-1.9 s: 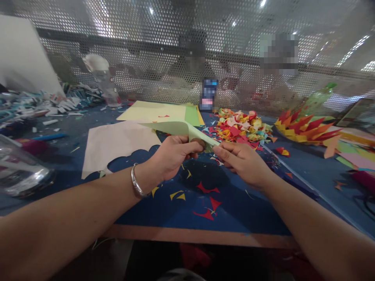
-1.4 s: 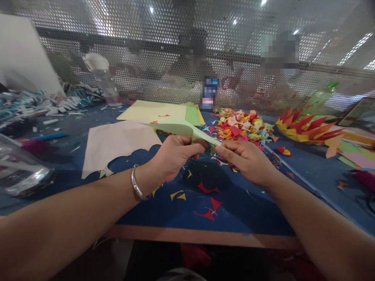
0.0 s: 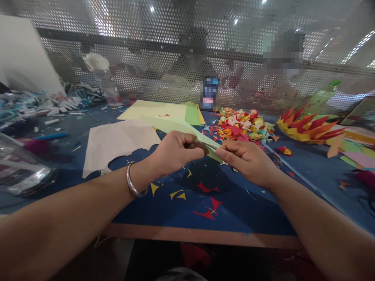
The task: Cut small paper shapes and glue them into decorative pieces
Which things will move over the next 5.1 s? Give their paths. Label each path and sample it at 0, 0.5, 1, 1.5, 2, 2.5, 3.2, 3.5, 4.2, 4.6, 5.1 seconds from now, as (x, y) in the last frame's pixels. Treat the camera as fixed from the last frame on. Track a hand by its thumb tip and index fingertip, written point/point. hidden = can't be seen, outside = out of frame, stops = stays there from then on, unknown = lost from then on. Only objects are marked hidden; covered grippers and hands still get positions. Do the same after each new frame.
small thread snips: (213, 148) (222, 146) (222, 144) (214, 140) (215, 142) (216, 144) (217, 144) (218, 143) (216, 144) (224, 140) (225, 139)
brown cardboard disc: (200, 147) (200, 145) (205, 144) (195, 135) (193, 134) (201, 142) (202, 142) (202, 142) (203, 144) (205, 148) (209, 154)
left hand: (203, 154)/(193, 158) (205, 154)/(201, 151) (214, 147)/(209, 150) (205, 137)/(200, 138) (203, 135)/(200, 135) (210, 146)/(209, 147) (210, 147)/(209, 149) (208, 146)/(208, 148) (212, 149)/(211, 151) (212, 154)/(214, 157) (217, 156)/(216, 164)
right hand: (216, 151)/(226, 164) (214, 151)/(221, 157) (212, 152)/(216, 153) (220, 138)/(221, 155) (219, 137)/(221, 158) (219, 139)/(222, 160) (219, 139)/(224, 160) (220, 138)/(225, 158) (219, 140)/(224, 159) (226, 135)/(228, 152) (214, 148)/(219, 152)

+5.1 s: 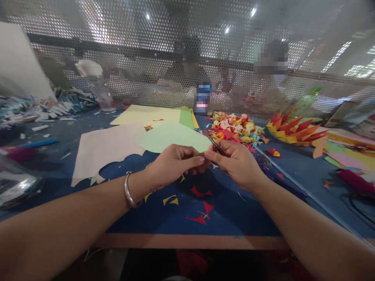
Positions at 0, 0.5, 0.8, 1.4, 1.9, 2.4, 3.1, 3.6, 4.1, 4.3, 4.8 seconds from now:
small thread snips: (216, 144) (214, 144) (208, 142) (208, 148) (208, 148) (206, 148) (208, 148) (208, 148) (207, 149) stops
brown cardboard disc: (201, 159) (192, 142) (194, 147) (197, 149) (197, 149) (194, 148) (194, 146) (194, 146) (195, 150) (195, 150) (196, 154)
left hand: (208, 161)/(207, 169) (198, 139)/(199, 143) (199, 145)/(199, 148) (201, 146)/(202, 151) (202, 146)/(203, 149) (201, 146)/(200, 149) (200, 147)/(202, 150) (201, 147)/(202, 152) (203, 152)/(204, 158) (203, 153)/(204, 159) (203, 156)/(202, 166)
right hand: (205, 153)/(210, 157) (208, 147)/(210, 155) (208, 147)/(208, 156) (210, 148)/(213, 163) (210, 147)/(215, 164) (209, 149)/(218, 164) (211, 148)/(219, 165) (211, 149)/(221, 164) (209, 152)/(220, 166) (208, 154)/(219, 167) (207, 155)/(215, 167)

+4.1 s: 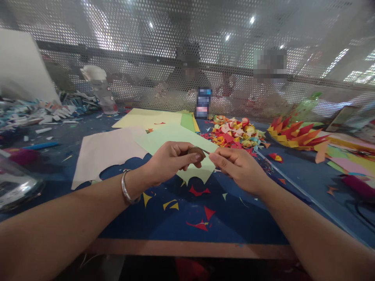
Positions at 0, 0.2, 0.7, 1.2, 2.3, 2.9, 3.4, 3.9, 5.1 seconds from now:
small thread snips: (208, 153) (207, 155) (207, 156) (206, 155) (206, 156) (212, 155) (213, 159) (213, 162) (212, 163)
brown cardboard disc: (196, 154) (196, 154) (197, 157) (194, 159) (195, 161) (192, 164) (187, 170) (198, 178) (198, 178)
left hand: (204, 156)/(205, 161) (204, 157)/(205, 162) (204, 160)/(203, 169) (203, 163)/(200, 171) (201, 166)/(203, 169) (198, 169)/(198, 159) (193, 157)/(198, 157) (178, 154)/(177, 155) (154, 166)/(157, 167)
right hand: (210, 155)/(221, 170) (209, 158)/(220, 171) (208, 159)/(216, 171) (208, 159)/(218, 171) (208, 161)/(217, 172) (208, 159)/(220, 166) (208, 163)/(219, 168) (208, 167)/(219, 168) (209, 168)/(219, 168)

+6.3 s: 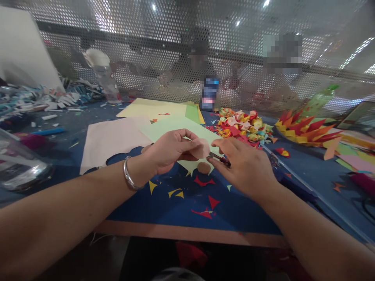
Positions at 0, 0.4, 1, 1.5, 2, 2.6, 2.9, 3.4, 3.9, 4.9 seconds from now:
small pink paper circle: (200, 148) (204, 150) (205, 152) (207, 151) (209, 151) (204, 151) (203, 153) (201, 154) (201, 145) (205, 152)
left hand: (202, 142)/(198, 143) (210, 147)/(208, 152) (213, 152)/(209, 156) (211, 149)/(209, 154) (213, 149)/(211, 150) (210, 152)/(211, 144) (208, 153)/(210, 151) (207, 153)/(202, 156) (204, 144)/(198, 144) (209, 153)/(211, 162)
right hand: (212, 158)/(213, 146) (211, 156)/(210, 159) (211, 155)/(214, 160) (210, 153)/(214, 153) (210, 155)/(212, 160) (207, 155)/(212, 162) (207, 154)/(212, 162) (208, 152)/(209, 160) (211, 156)/(206, 151) (211, 153)/(211, 156)

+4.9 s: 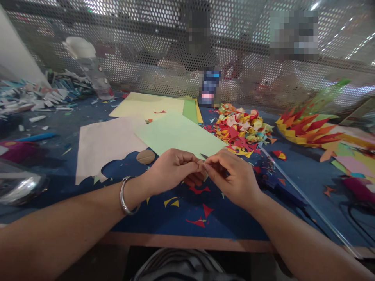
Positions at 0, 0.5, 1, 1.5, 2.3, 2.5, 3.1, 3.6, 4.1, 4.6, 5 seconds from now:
small pink paper circle: (201, 165) (199, 167) (200, 164) (200, 164) (200, 165) (200, 165) (200, 168) (200, 164) (199, 164) (199, 165) (204, 148)
left hand: (205, 167)/(206, 175) (203, 160)/(201, 170) (205, 164)/(206, 172) (206, 169)/(207, 173) (196, 172)/(200, 175) (200, 172)/(202, 175) (208, 174)/(205, 182) (206, 167)/(200, 176) (203, 169)/(198, 175) (203, 170)/(197, 176) (184, 141)/(182, 148)
right hand: (207, 166)/(206, 169) (205, 172)/(202, 169) (206, 170)/(202, 171) (204, 169)/(206, 171) (203, 167)/(204, 167) (204, 166)/(205, 168) (205, 166)/(209, 169) (205, 164)/(208, 169) (202, 167)/(205, 172) (201, 164)/(207, 172) (209, 146)/(211, 154)

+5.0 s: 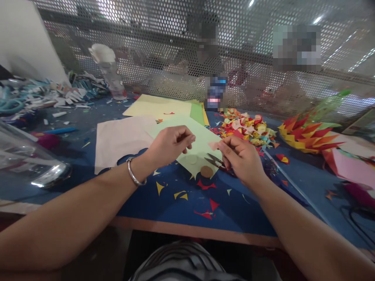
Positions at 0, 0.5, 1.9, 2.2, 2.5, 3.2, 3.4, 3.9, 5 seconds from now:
small pink paper circle: (214, 146) (209, 156) (205, 155) (203, 158) (202, 158) (204, 158) (202, 160) (207, 160) (206, 160)
small light green paper circle: (190, 158) (190, 158) (190, 158) (190, 158) (190, 158) (197, 147) (200, 151) (204, 152) (204, 154)
left hand: (196, 138)/(193, 145) (190, 159)/(191, 154) (210, 158)/(206, 154) (190, 150)/(189, 148) (187, 157)/(185, 153) (205, 148)/(201, 149) (209, 153)/(206, 156) (213, 156)/(212, 156) (207, 157)/(204, 160)
right hand: (218, 144)/(219, 152) (213, 155)/(215, 161) (211, 157)/(210, 160) (206, 158)/(209, 165) (203, 159)/(206, 165) (209, 160)/(203, 153) (209, 159)/(205, 160) (209, 157)/(211, 159) (208, 157)/(209, 161)

